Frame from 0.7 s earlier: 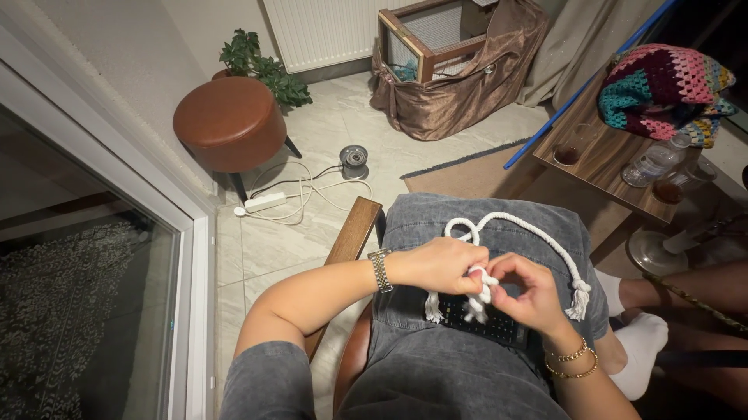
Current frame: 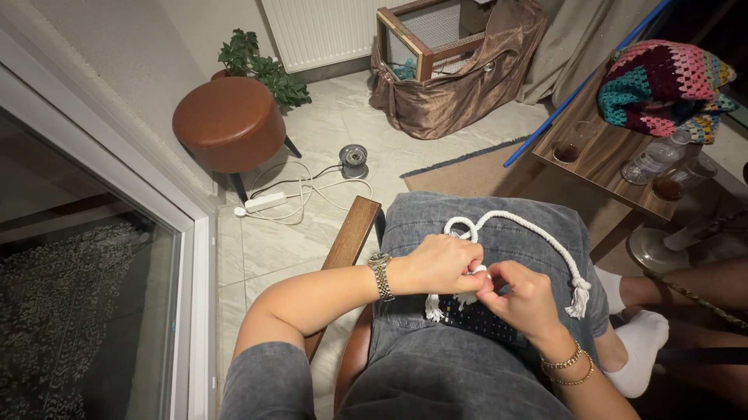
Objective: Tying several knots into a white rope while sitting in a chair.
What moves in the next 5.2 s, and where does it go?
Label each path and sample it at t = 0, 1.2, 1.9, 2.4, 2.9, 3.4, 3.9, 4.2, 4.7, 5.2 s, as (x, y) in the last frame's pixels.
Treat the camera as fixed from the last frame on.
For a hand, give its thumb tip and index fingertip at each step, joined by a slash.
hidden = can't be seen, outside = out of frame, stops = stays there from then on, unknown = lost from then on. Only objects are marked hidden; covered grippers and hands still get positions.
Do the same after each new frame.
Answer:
white rope with tasseled ends: (477, 278) (474, 267) (474, 254) (485, 275) (488, 229) (462, 253) (491, 266) (524, 223) (500, 242) (501, 242)
left hand: (484, 278)/(471, 268) (467, 261)/(457, 250) (470, 240)/(460, 235) (484, 276)/(474, 266) (452, 198)/(454, 211) (437, 170)/(449, 200) (485, 292)/(499, 268) (465, 213)/(466, 226) (472, 228)/(475, 244) (472, 228)/(477, 212)
right hand: (481, 281)/(490, 274) (498, 275)/(499, 269) (507, 275)/(505, 271) (474, 285)/(477, 278) (532, 264)/(521, 256) (542, 263)/(511, 257) (516, 273)/(513, 254) (600, 259)/(599, 252) (512, 266)/(533, 234) (531, 256)/(527, 247)

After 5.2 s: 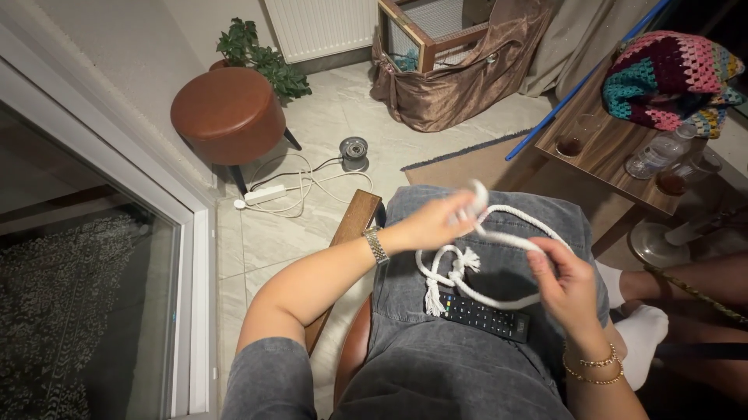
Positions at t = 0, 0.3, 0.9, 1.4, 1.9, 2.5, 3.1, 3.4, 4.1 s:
white rope with tasseled ends: (503, 239) (490, 264) (491, 224) (496, 230) (490, 240) (485, 268) (490, 273) (485, 279) (483, 262)
left hand: (473, 224)/(479, 209) (486, 276)/(478, 263) (479, 245)/(475, 220) (479, 218)/(481, 226) (492, 235)/(484, 206) (486, 270)/(478, 256) (483, 264)/(477, 250) (480, 276)/(486, 266) (477, 257)/(473, 248)
right hand: (533, 253)/(528, 244) (491, 269)/(492, 257) (525, 247)/(525, 236) (510, 257)/(512, 246) (508, 260)/(516, 231) (489, 273)/(499, 262) (506, 281)/(512, 275) (491, 284)/(498, 274) (483, 274)/(493, 255)

